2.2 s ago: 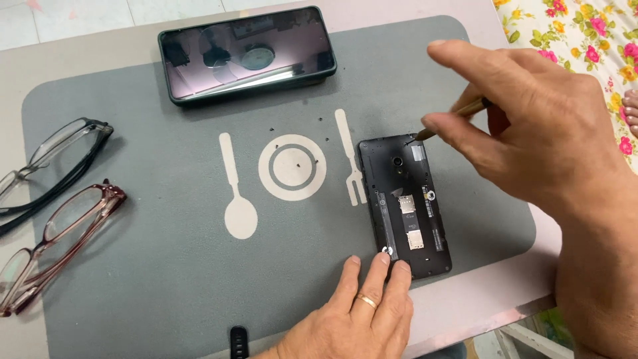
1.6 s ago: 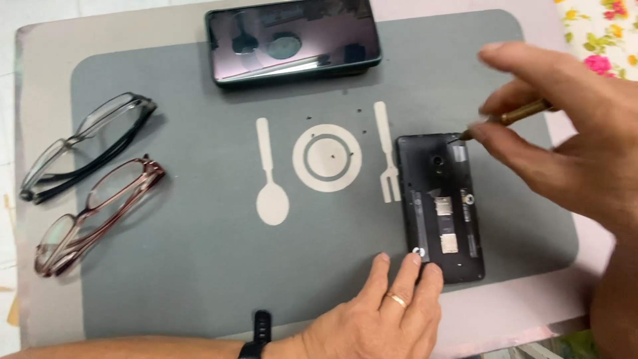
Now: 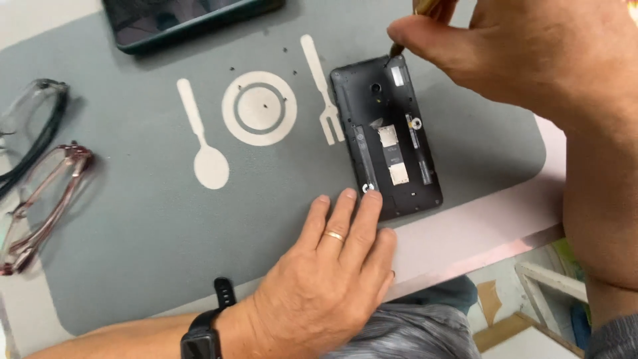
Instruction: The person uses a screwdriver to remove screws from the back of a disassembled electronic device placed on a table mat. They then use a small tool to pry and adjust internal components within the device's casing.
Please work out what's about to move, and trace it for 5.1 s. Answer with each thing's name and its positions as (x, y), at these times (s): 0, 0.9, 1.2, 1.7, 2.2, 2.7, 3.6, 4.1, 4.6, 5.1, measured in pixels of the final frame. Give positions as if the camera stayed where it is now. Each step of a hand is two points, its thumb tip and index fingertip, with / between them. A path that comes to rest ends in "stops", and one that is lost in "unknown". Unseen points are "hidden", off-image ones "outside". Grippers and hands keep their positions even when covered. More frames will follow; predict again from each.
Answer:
gold precision screwdriver: hidden (322, 52) (317, 59) (409, 50) (497, 200) (487, 199) (484, 207) (468, 207) (447, 208) hidden
tiny black screw: (265, 106) (265, 106) (263, 105) (296, 102) (407, 204) (401, 202) (400, 205) hidden hidden hidden
left hand: (398, 268)/(384, 230) (384, 244)/(385, 216) (385, 243)/(384, 216) (384, 269)/(377, 222) (392, 257)/(366, 233) (391, 254)/(364, 232) (391, 256)/(367, 233) (393, 252)/(368, 236) (396, 291)/(371, 201) (393, 296)/(381, 205)

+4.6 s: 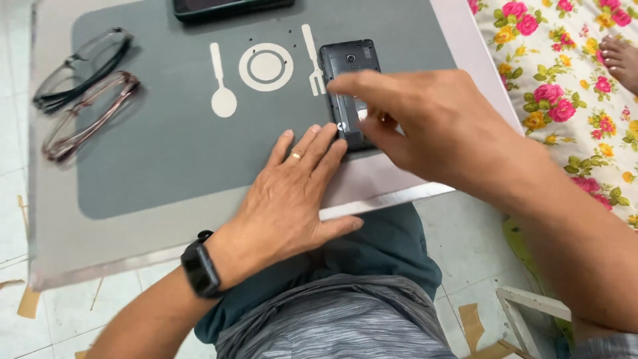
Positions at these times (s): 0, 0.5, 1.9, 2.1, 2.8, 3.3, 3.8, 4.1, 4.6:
gold precision screwdriver: (385, 119) hidden (370, 117) (378, 110) (374, 121) (373, 107) (375, 102) (373, 107) (379, 116)
right hand: (369, 117)/(336, 85) (355, 112)/(337, 70) (361, 111)/(342, 80) (357, 104)/(349, 76) (366, 120)/(326, 91) (354, 105)/(341, 81) (363, 97)/(346, 82) (365, 100)/(344, 82) (367, 105)/(342, 76)

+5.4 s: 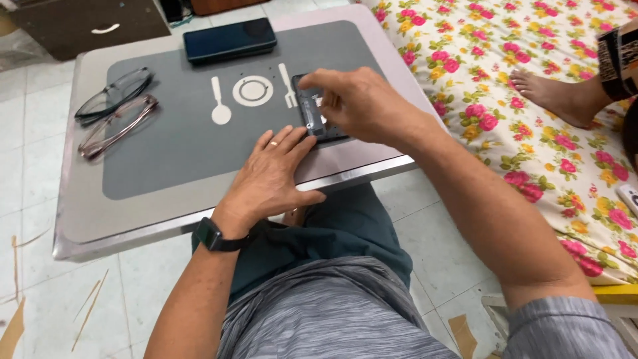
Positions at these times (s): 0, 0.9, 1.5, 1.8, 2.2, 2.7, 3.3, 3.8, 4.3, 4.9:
right hand: (323, 107)/(302, 83) (324, 97)/(314, 84) (324, 99)/(313, 86) (316, 95)/(322, 93) (317, 97)/(315, 85) (324, 102)/(297, 81) (317, 111)/(312, 81) (322, 94)/(310, 82) (319, 103)/(305, 83) (321, 111)/(300, 84)

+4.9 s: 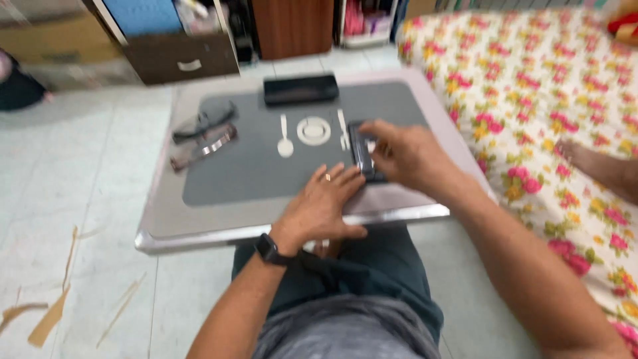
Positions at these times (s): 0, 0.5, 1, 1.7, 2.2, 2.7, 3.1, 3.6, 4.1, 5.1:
right hand: (375, 155)/(360, 130) (377, 152)/(381, 156) (377, 152)/(367, 134) (371, 154)/(361, 132) (383, 157)/(357, 140) (377, 154)/(361, 134) (370, 151)/(364, 131) (380, 148)/(366, 130) (376, 142)/(373, 133) (377, 145)/(367, 128)

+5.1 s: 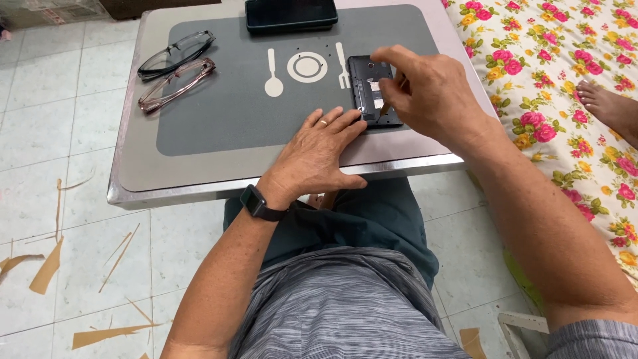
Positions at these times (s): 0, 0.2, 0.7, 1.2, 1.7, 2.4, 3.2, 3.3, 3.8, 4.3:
right hand: (384, 80)/(373, 58) (389, 93)/(364, 69) (380, 88)/(371, 64) (390, 88)/(362, 66) (381, 83)/(364, 71) (377, 82)/(365, 64) (390, 89)/(356, 70) (386, 92)/(355, 71) (378, 87)/(364, 63) (382, 90)/(367, 65)

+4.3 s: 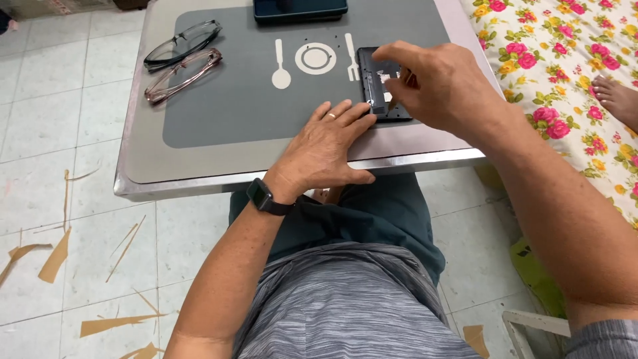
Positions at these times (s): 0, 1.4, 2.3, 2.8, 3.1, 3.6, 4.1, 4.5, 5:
right hand: (393, 82)/(378, 57) (387, 69)/(382, 50) (392, 78)/(370, 59) (390, 78)/(378, 52) (386, 71)/(385, 61) (394, 70)/(384, 59) (397, 74)/(381, 56) (396, 81)/(375, 53) (396, 83)/(368, 55)

